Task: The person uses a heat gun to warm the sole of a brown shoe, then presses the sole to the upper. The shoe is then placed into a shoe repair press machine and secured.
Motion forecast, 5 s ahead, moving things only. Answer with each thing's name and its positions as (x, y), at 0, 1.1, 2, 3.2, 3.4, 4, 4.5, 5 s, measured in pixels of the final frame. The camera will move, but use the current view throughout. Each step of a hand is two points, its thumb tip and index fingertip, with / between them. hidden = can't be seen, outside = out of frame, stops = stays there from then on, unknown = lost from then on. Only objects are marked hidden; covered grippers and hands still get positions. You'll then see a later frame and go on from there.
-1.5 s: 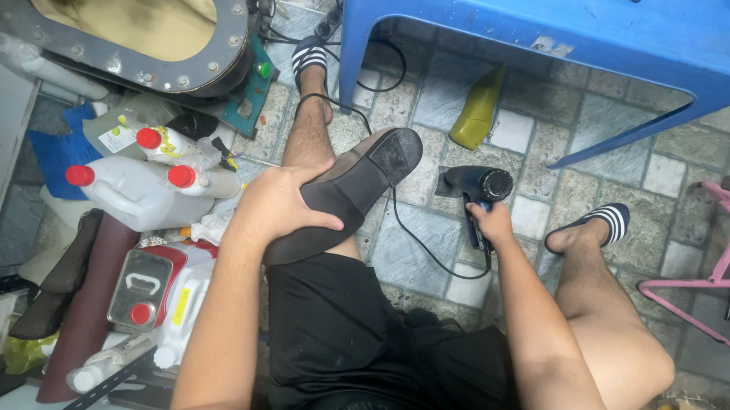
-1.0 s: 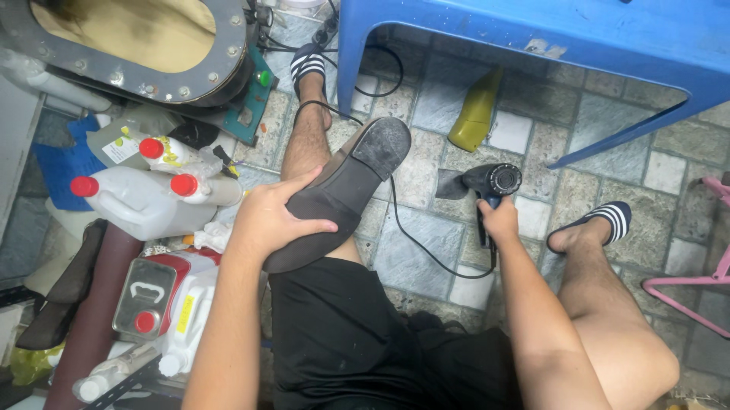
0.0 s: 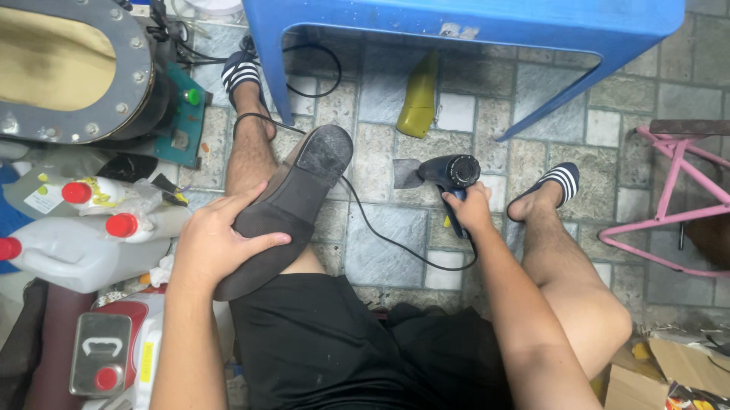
blue heat gun: (451, 178) (433, 188) (433, 175) (427, 170) (418, 171) (429, 189) (439, 169) (414, 173)
left hand: (286, 242)/(262, 186) (269, 214)/(260, 185) (284, 223)/(268, 180) (280, 227)/(282, 200) (280, 226)/(280, 200) (273, 226)/(264, 212) (278, 222)/(265, 194) (279, 223)/(263, 187)
right hand: (439, 191)/(457, 182) (429, 205)/(445, 199) (429, 190)/(441, 192) (417, 185)/(433, 179) (409, 185)/(425, 181) (422, 205)/(439, 202) (429, 182)/(445, 179) (406, 188)/(422, 185)

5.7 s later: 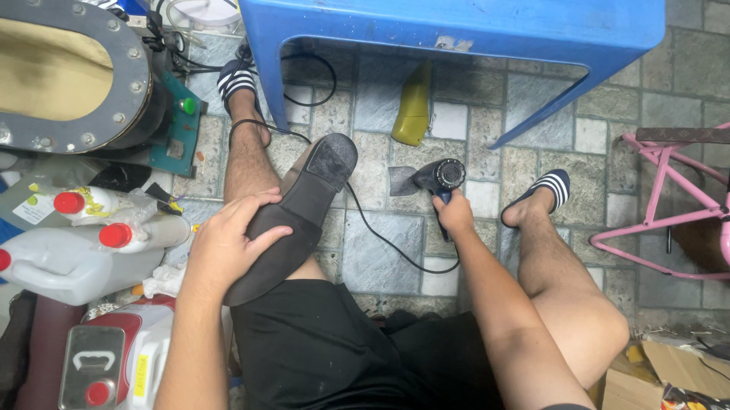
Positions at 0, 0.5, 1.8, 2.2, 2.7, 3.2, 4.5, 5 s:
blue heat gun: (440, 181) (417, 182) (425, 195) (438, 177) (422, 185) (427, 185) (421, 181) (428, 172)
right hand: (432, 195)/(448, 191) (411, 197)/(426, 191) (420, 212)/(436, 208) (430, 191)/(445, 188) (419, 203)/(431, 201) (423, 200)/(437, 196) (421, 200)/(430, 195) (425, 188)/(434, 186)

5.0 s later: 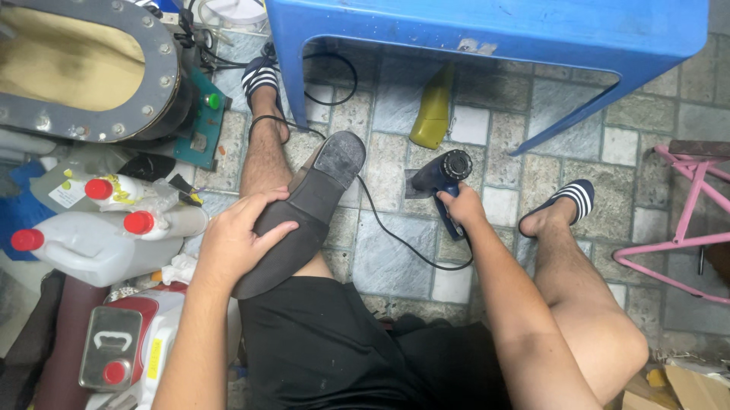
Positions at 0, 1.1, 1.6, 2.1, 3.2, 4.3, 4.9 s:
blue heat gun: (444, 178) (433, 191) (458, 189) (435, 175) (443, 196) (453, 175) (454, 180)
right hand: (440, 194)/(450, 193) (430, 210)/(443, 207) (451, 206)/(466, 203) (426, 189)/(440, 189) (435, 213)/(446, 214) (443, 188)/(455, 188) (443, 195)/(456, 194)

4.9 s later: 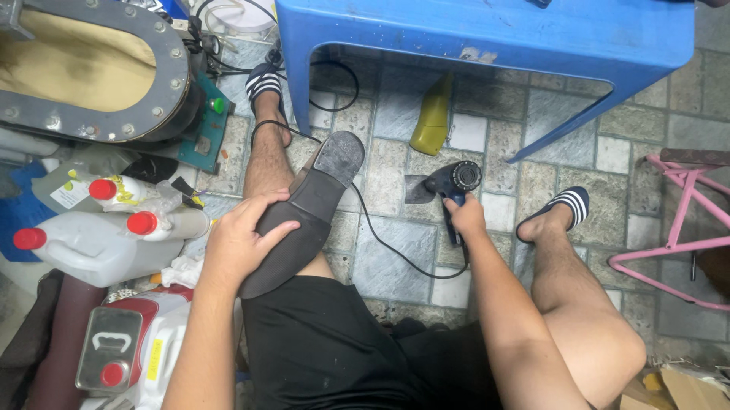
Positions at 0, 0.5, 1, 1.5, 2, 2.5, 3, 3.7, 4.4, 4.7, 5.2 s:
blue heat gun: (454, 184) (460, 181) (435, 181) (454, 204) (449, 182) (452, 178) (440, 182) (434, 189) (444, 190) (451, 194) (451, 198)
left hand: (296, 224)/(282, 195) (297, 222)/(283, 193) (295, 224)/(282, 195) (294, 225)/(279, 196) (291, 224)/(279, 197) (288, 224)/(276, 197) stops
right hand: (444, 199)/(455, 199) (450, 196)/(463, 197) (428, 195)/(439, 196) (446, 219)/(461, 217) (441, 197)/(452, 199) (440, 191)/(452, 192) (435, 195)/(445, 199) (426, 205)/(436, 207) (436, 205)/(448, 209) (444, 211)/(461, 207) (443, 214)/(459, 212)

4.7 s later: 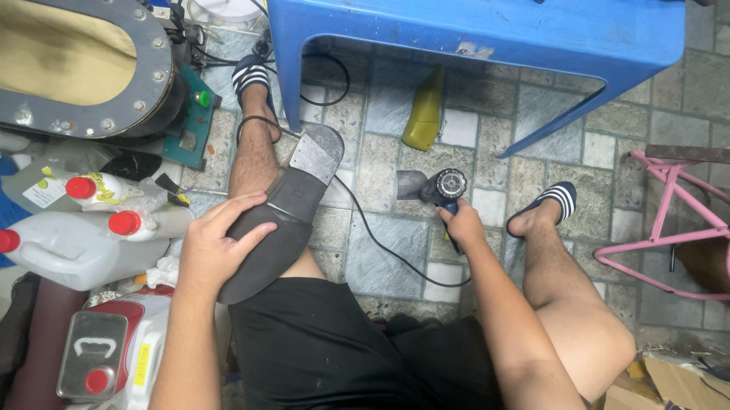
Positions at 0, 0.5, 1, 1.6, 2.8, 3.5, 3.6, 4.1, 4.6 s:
blue heat gun: (444, 191) (443, 195) (448, 195) (430, 187) (439, 196) (430, 183) (437, 186) (440, 176) (451, 181)
right hand: (437, 208)/(453, 204) (435, 211)/(451, 209) (439, 208)/(455, 209) (428, 202)/(441, 201) (437, 212)/(450, 209) (427, 199)/(434, 199) (436, 203)/(443, 203) (431, 190)/(441, 192) (442, 195)/(453, 198)

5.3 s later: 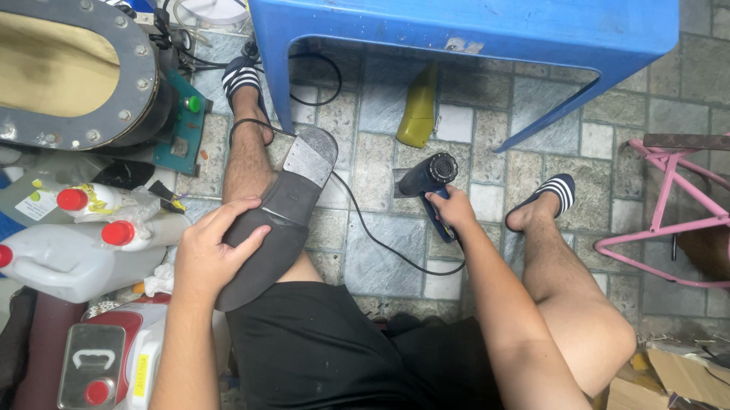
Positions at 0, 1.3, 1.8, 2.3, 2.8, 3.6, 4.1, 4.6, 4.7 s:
blue heat gun: (430, 180) (436, 178) (438, 185) (433, 181) (425, 173) (436, 173) (442, 182) (459, 185) (462, 188)
left hand: (265, 229)/(254, 202) (265, 228)/(253, 203) (262, 229)/(250, 202) (262, 230)/(249, 203) (264, 227)/(251, 202) (260, 226)/(247, 200) (264, 228)/(251, 202) (285, 221)/(261, 195) (294, 234)/(260, 198)
right hand: (427, 194)/(435, 197) (427, 191)/(441, 191) (431, 199)/(439, 202) (429, 195)/(440, 196) (421, 187)/(427, 190) (429, 186)/(437, 187) (437, 199)/(446, 201) (454, 212)/(452, 214) (461, 224)/(451, 217)

